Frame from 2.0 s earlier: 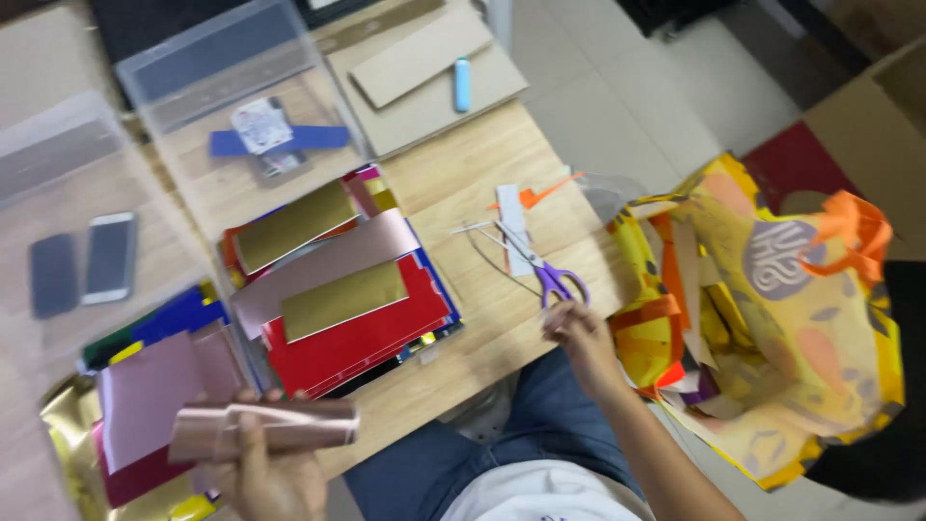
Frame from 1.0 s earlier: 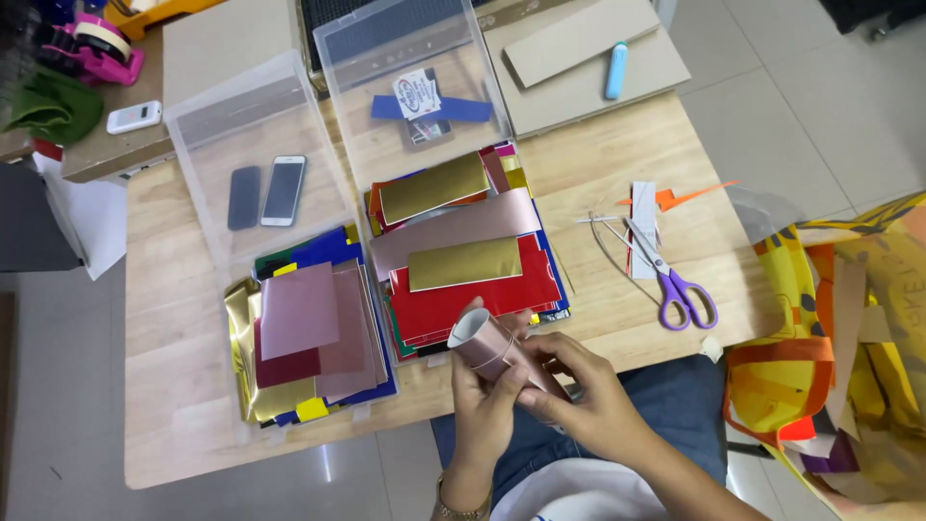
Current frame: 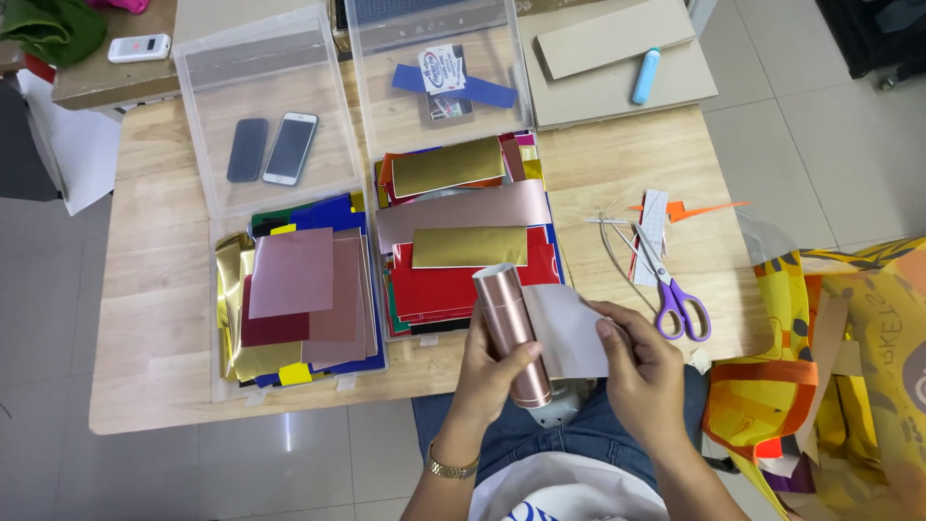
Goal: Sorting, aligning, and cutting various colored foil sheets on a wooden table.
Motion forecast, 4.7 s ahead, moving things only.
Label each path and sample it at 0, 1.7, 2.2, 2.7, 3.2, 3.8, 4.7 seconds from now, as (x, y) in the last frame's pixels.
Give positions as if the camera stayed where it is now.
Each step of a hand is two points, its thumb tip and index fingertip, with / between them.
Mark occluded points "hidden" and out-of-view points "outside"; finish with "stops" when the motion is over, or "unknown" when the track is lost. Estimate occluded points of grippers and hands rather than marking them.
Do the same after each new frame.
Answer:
rose-gold foil roll: (512, 336) (406, 350) (603, 289) (621, 291) stops
rose-gold foil sheet with white backing: (561, 330) (857, 338) (723, 344) (634, 330) (637, 360) (616, 349) (562, 332)
left hand: (540, 348)/(503, 287) (433, 337)/(416, 315) (618, 317)/(610, 269) (610, 360)/(637, 363) (574, 349)/(595, 357) (538, 361)/(520, 359) (482, 319)/(460, 309)
right hand: (604, 326)/(594, 310) (870, 375)/(908, 346) (720, 353)/(729, 336) (672, 331)/(665, 346) (718, 333)/(701, 343) (731, 333)/(751, 275) (666, 330)/(700, 346)

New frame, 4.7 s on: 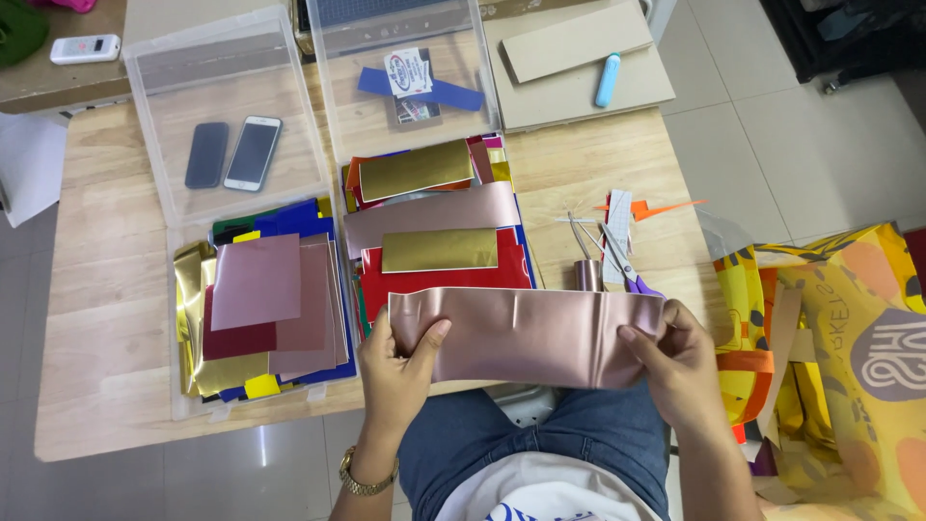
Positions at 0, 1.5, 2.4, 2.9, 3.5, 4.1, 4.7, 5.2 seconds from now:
rose-gold foil sheet with white backing: (527, 337) (486, 425) (505, 437) (516, 444) hidden hidden hidden (538, 402)
left hand: (447, 328)/(425, 319) (510, 398)/(530, 402) (493, 447)/(490, 447) (515, 441)/(499, 447) (523, 436)/(502, 434) (522, 402)/(515, 407) (516, 394)/(516, 401) (523, 404)/(516, 398)
right hand: (627, 331)/(658, 345) (527, 408)/(517, 404) unknown

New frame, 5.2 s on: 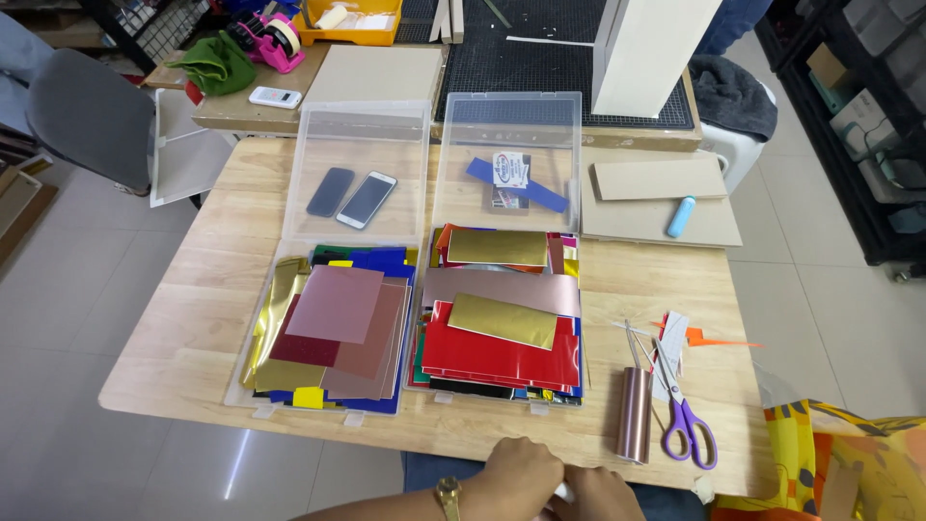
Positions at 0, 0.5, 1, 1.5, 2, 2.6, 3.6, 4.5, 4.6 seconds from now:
rose-gold foil sheet with white backing: (558, 499) (536, 512) (552, 507) (544, 501) (553, 477) (549, 471) (556, 451) (569, 443) hidden
left hand: (546, 495)/(539, 487) (536, 494)/(534, 487) (532, 478)/(538, 473) (537, 491)/(536, 464) (535, 466)/(536, 461) (536, 453)/(535, 456) (546, 453)/(541, 447) (555, 439)/(552, 436) (553, 420)/(554, 429)
right hand: (549, 503)/(560, 492) (546, 513)/(557, 483) (556, 497)/(566, 472) (556, 493)/(566, 469) (563, 486)/(570, 465) (555, 472)/(567, 460) (575, 453)/(575, 443) (575, 452)/(581, 445) (557, 457)/(575, 449)

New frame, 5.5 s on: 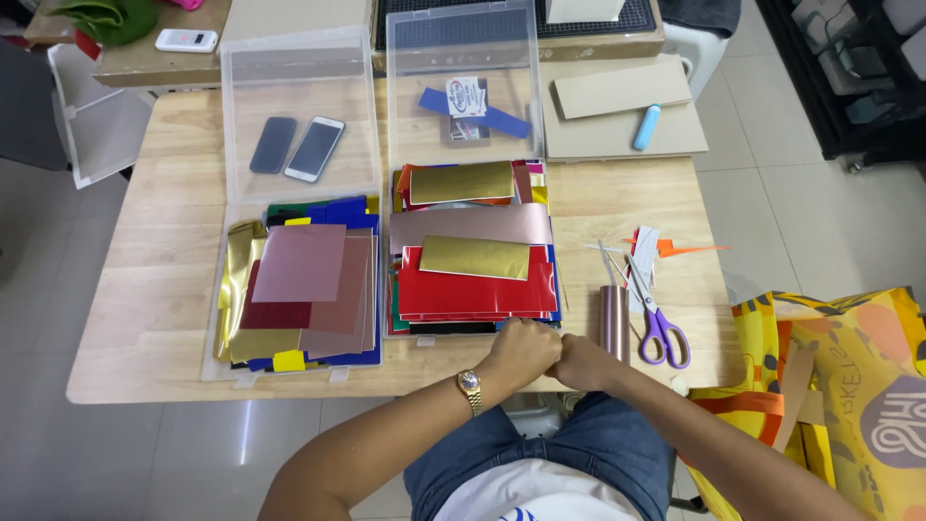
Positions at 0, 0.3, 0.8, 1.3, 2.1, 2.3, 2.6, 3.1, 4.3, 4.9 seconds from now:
rose-gold foil sheet with white backing: hidden hidden hidden (550, 391) (542, 315) (546, 331) (533, 354) (522, 363) (509, 376) (591, 410)
left hand: (540, 339)/(537, 351) (553, 370)/(543, 371) (564, 391)/(545, 385) (567, 417)/(537, 407) (527, 339)/(524, 320) (522, 355)/(526, 348) (510, 356)/(510, 349) (472, 381)/(467, 362) (517, 374)/(514, 361) (505, 386)/(564, 396)
right hand: (551, 361)/(563, 359) (561, 343)/(568, 348) (562, 358)/(568, 362) (545, 354)/(546, 357) (553, 352)/(596, 290) (560, 348)/(557, 316) (540, 371)/(571, 338) (587, 362)/(590, 326) (570, 383)/(562, 367) (652, 350)/(672, 372)

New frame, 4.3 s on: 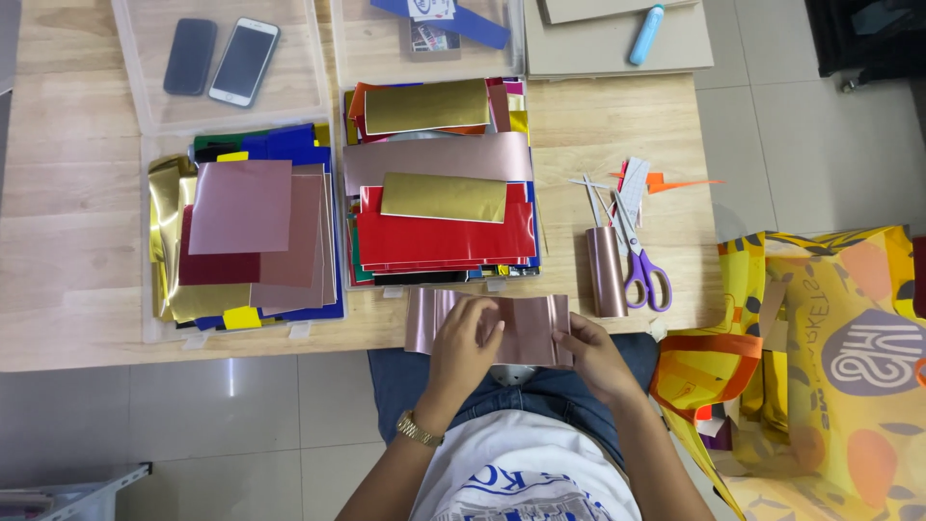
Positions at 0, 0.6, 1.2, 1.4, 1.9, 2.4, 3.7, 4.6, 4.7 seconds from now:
rose-gold foil sheet with white backing: (489, 327) (577, 369) (482, 301) (457, 297) (431, 263) (441, 242) (495, 328) (516, 301) (518, 300)
purple-handled scissors: (638, 260) (638, 260) (638, 260) (658, 262) (659, 269) (612, 372) (596, 421) (647, 340) (655, 336)
left hand: (498, 325)/(494, 312) (485, 345)/(548, 350) (477, 321)/(442, 255) (456, 304)/(421, 253) (423, 256)/(367, 196) (428, 246)/(382, 182) (481, 288)/(450, 230) (504, 272)/(473, 216) (508, 271)/(477, 215)
right hand: (553, 331)/(545, 314) (649, 307)/(669, 329) (671, 271)/(666, 262) (647, 290)/(656, 277) (658, 286)/(665, 280) (589, 403)/(565, 357) (546, 387)/(521, 363) (573, 388)/(539, 350) (578, 387)/(541, 348)

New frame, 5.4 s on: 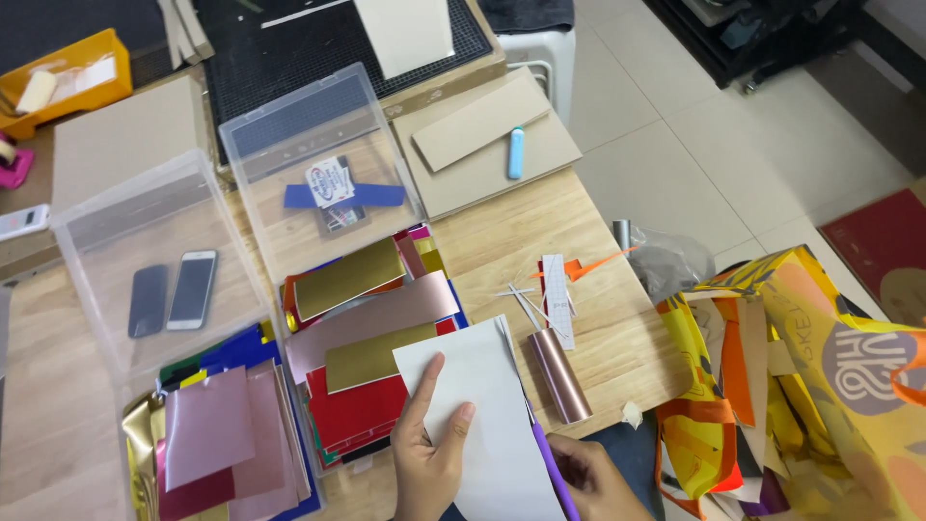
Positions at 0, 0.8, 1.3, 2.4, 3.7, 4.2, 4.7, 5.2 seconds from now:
rose-gold foil sheet with white backing: (475, 420) (474, 387) (401, 464) (402, 507) (458, 487) (498, 423) (459, 400) (402, 387)
purple-handled scissors: (537, 430) (558, 359) (538, 513) (539, 509) (548, 480) (577, 408) (577, 395) (615, 354)
left hand: (470, 408)/(440, 360) (456, 374)/(408, 316) (409, 436)/(405, 416) (423, 467)/(369, 483) (488, 453)/(460, 410) (527, 387)/(472, 378) (447, 353)/(450, 344) (341, 373)/(330, 327)
right hand: (533, 472)/(518, 445) (558, 377)/(551, 401) outside outside outside (571, 457)/(595, 469) (578, 428)/(564, 438) (622, 379)/(636, 373)

